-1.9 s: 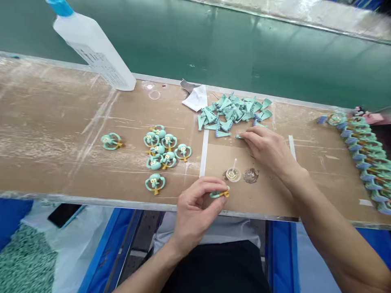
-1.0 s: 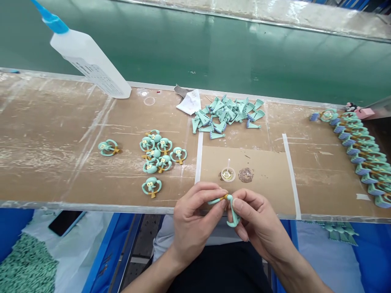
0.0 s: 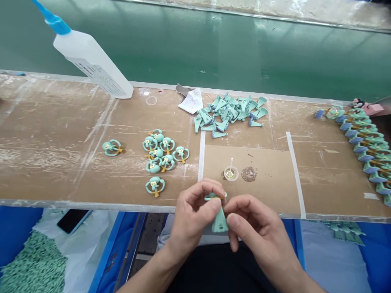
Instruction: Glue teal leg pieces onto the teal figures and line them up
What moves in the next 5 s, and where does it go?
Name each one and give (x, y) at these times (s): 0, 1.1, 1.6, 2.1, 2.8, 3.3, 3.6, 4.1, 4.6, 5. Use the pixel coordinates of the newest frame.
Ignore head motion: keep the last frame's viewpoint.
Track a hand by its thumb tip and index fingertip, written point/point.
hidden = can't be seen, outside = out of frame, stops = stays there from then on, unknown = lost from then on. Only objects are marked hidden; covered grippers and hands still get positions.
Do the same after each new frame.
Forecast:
teal figure with looped arms: (214, 197) (269, 183) (370, 112) (333, 117) stops
teal leg piece: (219, 221) (266, 198) hidden hidden (320, 120) stops
teal figure with looped arms: (155, 186) (155, 186) (155, 186) (147, 184) (170, 193) (198, 187) (207, 188) (215, 189) stops
white glue swab: (232, 165) (232, 165) (232, 165) (232, 165) (235, 172) (242, 175) (237, 178) (251, 174) (241, 182) (239, 183)
left hand: (224, 200)/(224, 201) (214, 191)/(230, 170) unknown
right hand: (225, 213)/(224, 218) (270, 181)/(264, 181) (337, 114)/(342, 119) unknown

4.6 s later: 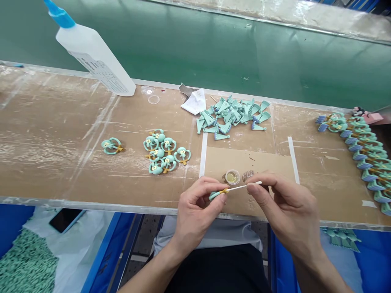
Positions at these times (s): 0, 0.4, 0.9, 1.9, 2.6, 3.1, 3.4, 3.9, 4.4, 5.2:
teal figure with looped arms: (218, 194) (218, 195) (219, 193) (219, 195) (220, 195) (220, 196) (220, 196) (218, 194) (181, 103) hidden
teal leg piece: (258, 127) (258, 127) (258, 127) (258, 127) (258, 127) (258, 127) (258, 127) (258, 127) (250, 124) (271, 147)
white glue swab: (244, 186) (243, 187) (248, 185) (244, 189) (247, 188) (247, 188) (251, 176) (240, 172) stops
left hand: (229, 194)/(230, 191) (229, 194)/(231, 191) (228, 193)/(231, 192) (227, 194)/(231, 193) (228, 195)/(232, 193) (230, 195)/(233, 195) (229, 196)/(233, 194) (226, 195)/(229, 194) (187, 107)/(192, 110) unknown
right hand: (250, 184)/(248, 190) (247, 184)/(246, 195) (252, 183)/(249, 189) (247, 187)/(246, 196) (251, 186)/(249, 192) (252, 187)/(250, 194) (253, 174)/(253, 179) (267, 137)/(262, 134) (254, 128)/(254, 131) (277, 143)/(268, 147)

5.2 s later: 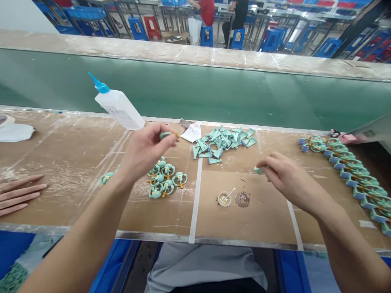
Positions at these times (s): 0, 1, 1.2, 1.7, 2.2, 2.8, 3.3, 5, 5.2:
teal figure with looped arms: hidden (207, 213) (207, 216) (211, 225) (211, 230) (206, 229) (205, 235) (316, 154) (316, 154)
teal leg piece: (258, 169) (230, 222) (224, 227) (227, 238) (226, 243) (192, 247) (187, 255) (307, 157) (307, 157)
right hand: (263, 165)/(257, 169) (232, 217)/(230, 220) (226, 218)/(224, 225) (223, 218)/(229, 235) (222, 222)/(229, 239) (215, 237)/(212, 227) (211, 247)/(208, 232) (261, 183)/(258, 177) (233, 193)/(232, 194)

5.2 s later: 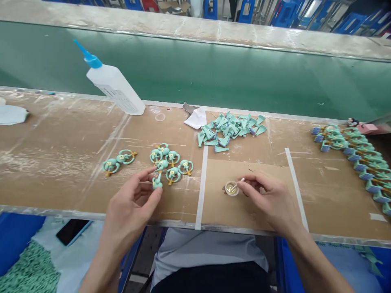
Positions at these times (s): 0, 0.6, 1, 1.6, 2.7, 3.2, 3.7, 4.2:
teal figure with looped arms: (162, 184) (175, 191) (195, 203) (213, 202) (216, 205) stops
white glue swab: (238, 183) (241, 188) (234, 190) (248, 194) (241, 199) (237, 198) (237, 200) (239, 202)
right hand: (240, 183)/(239, 184) (244, 187)/(242, 195) (248, 195)/(239, 200) (252, 193)/(247, 196) (245, 196)/(242, 204) (242, 197)/(240, 205) (241, 198)/(239, 206) (243, 201)/(242, 209)

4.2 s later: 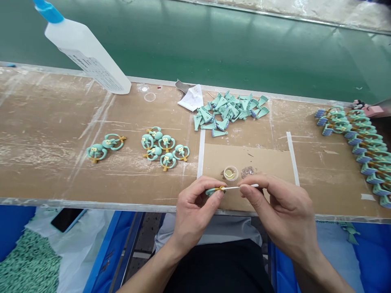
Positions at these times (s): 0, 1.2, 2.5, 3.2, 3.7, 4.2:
teal leg piece: hidden hidden hidden (245, 112) (258, 146) (237, 201)
white glue swab: (240, 187) (241, 185) (236, 169) (233, 165) stops
right hand: (244, 186)/(242, 194) (245, 183)/(242, 191) (245, 158)/(246, 166) (244, 117)/(242, 117) (257, 149)/(253, 143) (234, 195)/(235, 198)

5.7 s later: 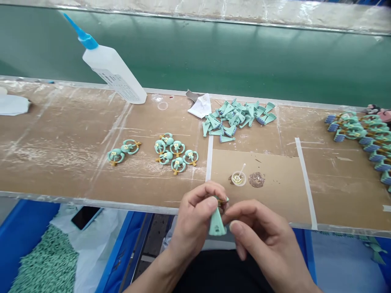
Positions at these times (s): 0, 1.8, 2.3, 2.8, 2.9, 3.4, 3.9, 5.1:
teal figure with looped arms: (220, 201) (389, 139) (362, 140) stops
teal leg piece: (217, 223) (352, 138) (346, 142) stops
teal figure with looped arms: (178, 164) hidden (178, 168) (178, 168) (177, 174) (207, 188) (222, 193) (225, 195)
white glue swab: (242, 171) (242, 171) (240, 170) (250, 177) (250, 177) (244, 179) (257, 179) (252, 187)
right hand: (230, 220)/(227, 222) (364, 132)/(373, 127) (242, 169)/(240, 171) (252, 176)/(250, 184) (253, 176)/(252, 184) (256, 185)/(247, 191) (262, 181)/(254, 183) (256, 185)/(252, 192)

